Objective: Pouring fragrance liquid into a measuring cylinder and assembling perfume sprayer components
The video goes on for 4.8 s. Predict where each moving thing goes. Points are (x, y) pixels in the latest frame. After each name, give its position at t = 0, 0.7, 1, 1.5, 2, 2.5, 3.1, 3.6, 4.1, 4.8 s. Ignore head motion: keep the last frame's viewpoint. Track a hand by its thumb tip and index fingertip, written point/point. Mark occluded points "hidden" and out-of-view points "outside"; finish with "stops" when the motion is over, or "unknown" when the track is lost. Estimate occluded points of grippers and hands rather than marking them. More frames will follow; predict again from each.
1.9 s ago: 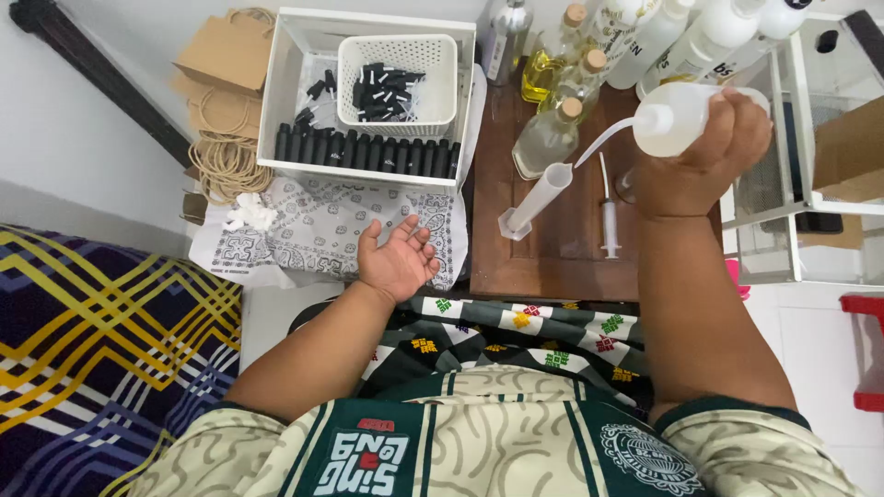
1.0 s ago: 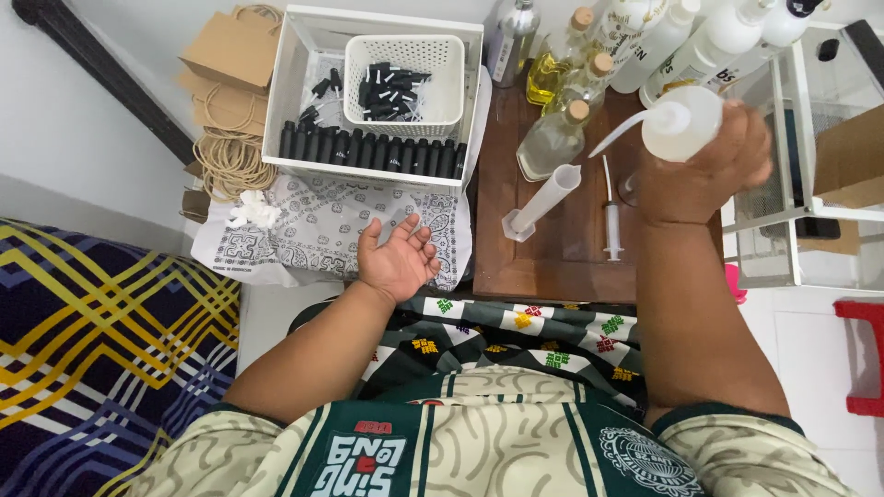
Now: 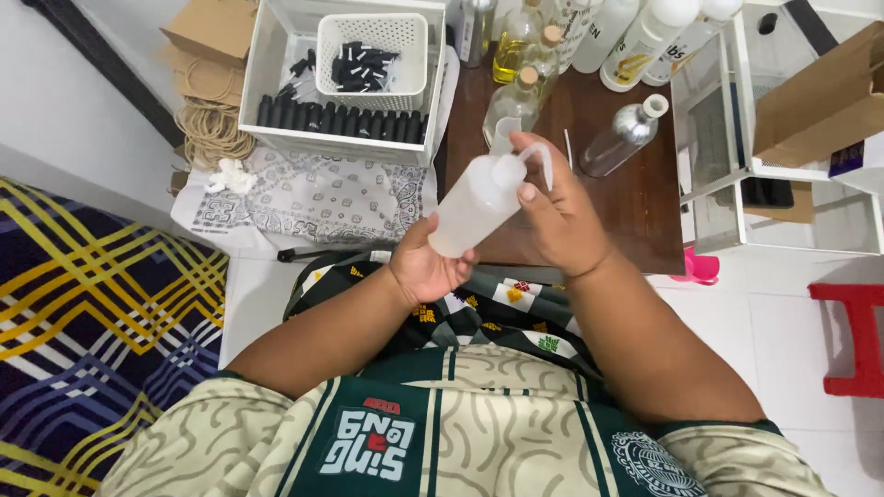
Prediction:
translucent squeeze wash bottle: (474, 207) (427, 228) (410, 214) (394, 216) (405, 201) (396, 169) (577, 77) (636, 131) (627, 128) (627, 131)
left hand: (436, 216)/(469, 218) (401, 221)/(437, 229) (390, 217)/(433, 224) (378, 207)/(421, 216) (381, 205)/(409, 214) (381, 196)/(398, 186) (374, 199)/(418, 189) stops
right hand: (526, 183)/(523, 129) (436, 221)/(414, 169) (403, 184)/(396, 165) (365, 191)/(363, 176) (401, 163)/(402, 157) (379, 199)/(426, 165) (543, 118)/(602, 31) (630, 155)/(650, 97) (624, 142)/(643, 95) (623, 147)/(640, 98)

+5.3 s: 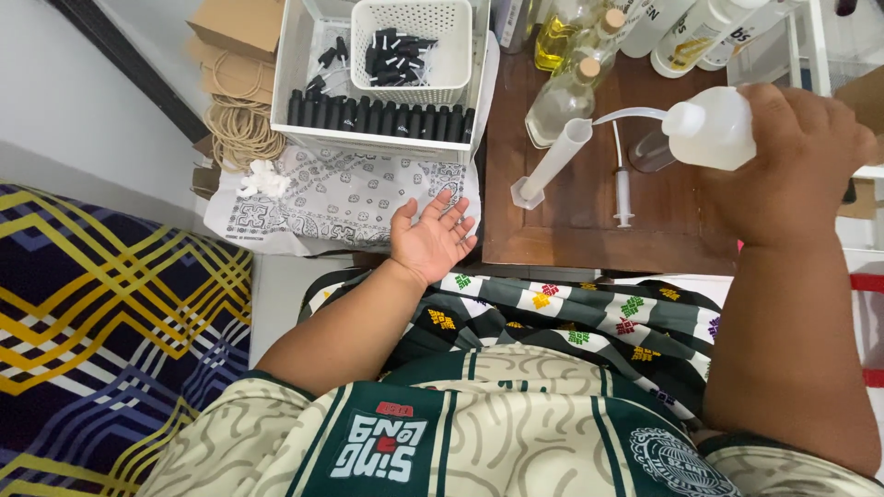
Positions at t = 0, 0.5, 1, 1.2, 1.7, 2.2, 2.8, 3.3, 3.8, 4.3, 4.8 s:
translucent squeeze wash bottle: (718, 127) (722, 125) (724, 123) (723, 123) (706, 129) (606, 172) (599, 154) (595, 160) (602, 150) stops
plastic measuring cylinder: (552, 162) (552, 162) (552, 162) (552, 162) (552, 162) (552, 162) (552, 162) (552, 162) (552, 162) (546, 168) (604, 197)
small black perfume vial: hidden hidden hidden hidden hidden hidden hidden hidden (435, 107) (403, 198) (356, 150)
left hand: (415, 201)/(449, 195) (415, 201)/(447, 195) (414, 201)/(447, 196) (415, 201)/(447, 196) (416, 201)/(449, 195) (395, 200)/(430, 192) (436, 143)/(428, 132) (471, 133)/(447, 127) (445, 115)/(432, 108) (396, 195)/(396, 184) (395, 163)/(386, 155)
right hand: (695, 150)/(742, 93) (702, 141)/(752, 90) (705, 134)/(750, 93) (703, 132)/(753, 97) (691, 148)/(721, 97) (583, 182)/(625, 157) (569, 169)/(622, 136) (561, 189)/(598, 149) (660, 173)/(659, 141) (533, 164)/(551, 144) (607, 191)/(622, 171)

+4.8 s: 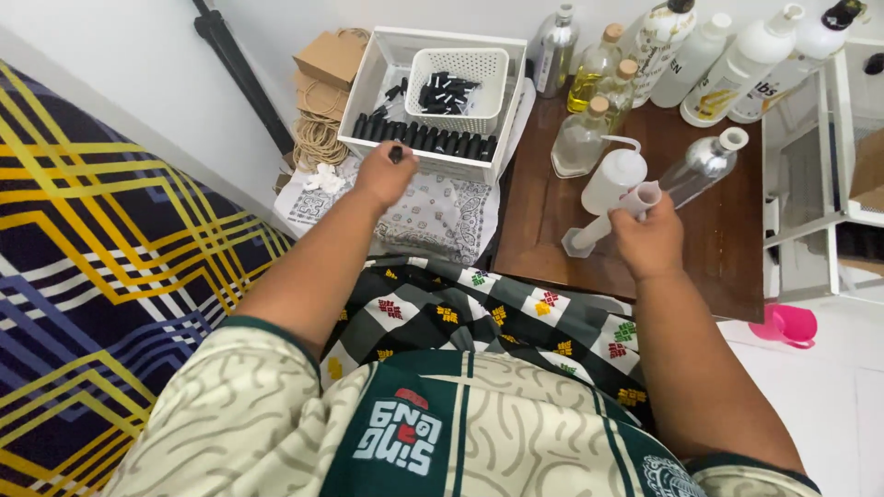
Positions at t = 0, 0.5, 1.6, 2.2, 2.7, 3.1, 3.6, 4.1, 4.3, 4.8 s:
plastic measuring cylinder: (612, 220) (606, 223) (606, 220) (602, 213) (617, 212) (623, 201) (622, 209) (630, 221) (641, 221) (652, 212)
small black perfume vial: (395, 155) (389, 112) (372, 97) (351, 176) (356, 198) (359, 200) (360, 200) (373, 189) (404, 204) (474, 220)
white perforated basket of sprayer parts: (456, 87) (456, 87) (452, 93) (428, 174) (421, 194) (422, 191) (426, 187) (414, 194) stops
left hand: (425, 168)/(420, 162) (401, 114)/(394, 108) (393, 109)/(388, 106) (370, 186)/(368, 184) (373, 207)/(369, 204) (378, 200)/(372, 203) (376, 201)/(376, 199) (397, 186)/(395, 187) (412, 193)/(418, 182) (471, 209)/(505, 192)
right hand: (614, 214)/(631, 198) (604, 226)/(610, 208) (604, 225)/(611, 206) (605, 208)/(608, 197) (616, 193)/(637, 187) (638, 186)/(656, 177) (644, 185)/(666, 175) (657, 196)/(674, 177) (678, 196)/(701, 179) (710, 208)/(688, 170)

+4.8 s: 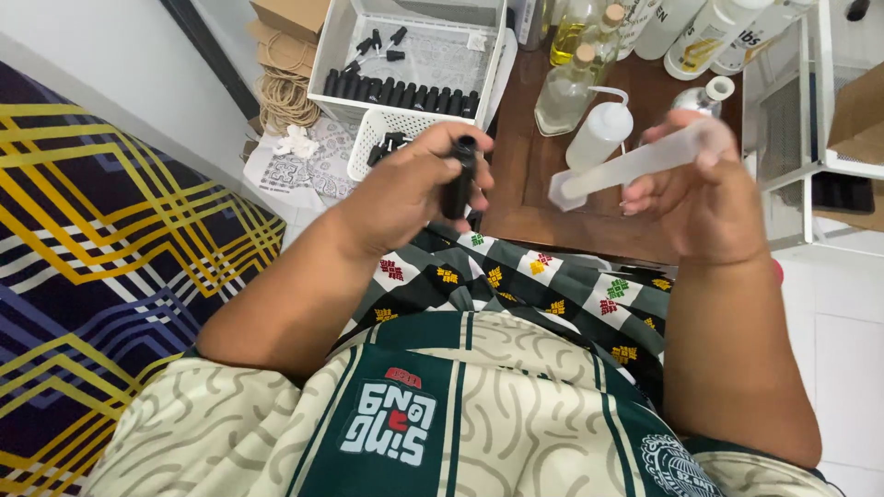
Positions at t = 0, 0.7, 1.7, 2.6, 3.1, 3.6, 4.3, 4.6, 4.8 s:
plastic measuring cylinder: (638, 164) (556, 195) (522, 184) (561, 149) (565, 146) (569, 141) (573, 137) stops
small black perfume vial: (459, 177) (515, 239) (508, 237) (507, 243) stops
left hand: (456, 165)/(490, 146) (515, 237)/(542, 221) (511, 234)/(535, 214) stops
right hand: (697, 156)/(674, 119) (572, 205)/(542, 172) (534, 222)/(525, 172) (533, 216)/(521, 176) (525, 217)/(516, 177) (522, 220)/(517, 181) stops

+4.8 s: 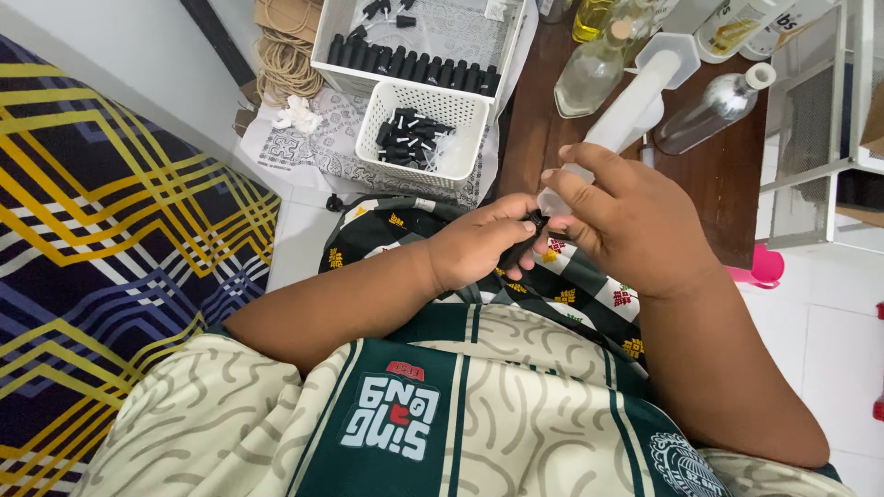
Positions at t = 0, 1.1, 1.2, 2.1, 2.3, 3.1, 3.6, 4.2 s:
plastic measuring cylinder: (617, 123) (624, 112) (624, 112) (627, 107) (625, 109) (629, 101) (629, 99) (571, 167)
left hand: (530, 226)/(552, 204) (530, 226)/(553, 209) (529, 227)/(551, 208) (527, 226)/(552, 216) (532, 226)/(547, 234) (531, 225)/(546, 234) (530, 225)/(549, 230) (525, 230)/(555, 220)
right hand: (549, 217)/(546, 175) (549, 221)/(544, 178) (551, 221)/(545, 178) (545, 225)/(543, 183) (547, 225)/(544, 181) (546, 225)/(543, 184) (543, 225)/(542, 184) (597, 180)/(581, 140)

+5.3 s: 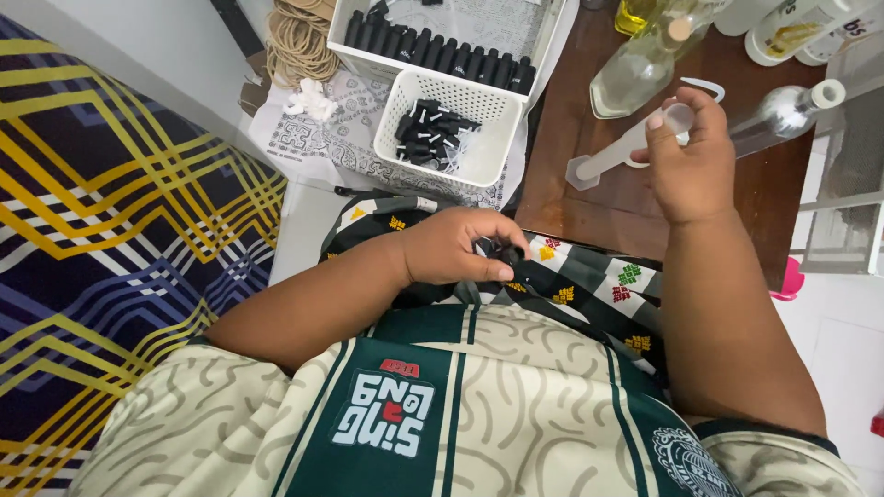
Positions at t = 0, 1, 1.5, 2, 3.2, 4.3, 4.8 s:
small black perfume vial: (500, 254) (554, 234) (595, 211) (611, 203) (612, 203) (622, 204) (628, 205)
left hand: (510, 275)/(526, 256) (555, 256)/(562, 207) (436, 150)/(429, 136) (443, 139)/(436, 149) (428, 122)/(424, 127) (405, 138)/(404, 124) (479, 108)/(462, 96)
right hand: (656, 118)/(675, 95) (535, 242)/(536, 227) (577, 215)/(583, 193) (596, 208)/(606, 189) (597, 205)/(606, 190) (603, 215)/(629, 189) (686, 198)/(678, 194)

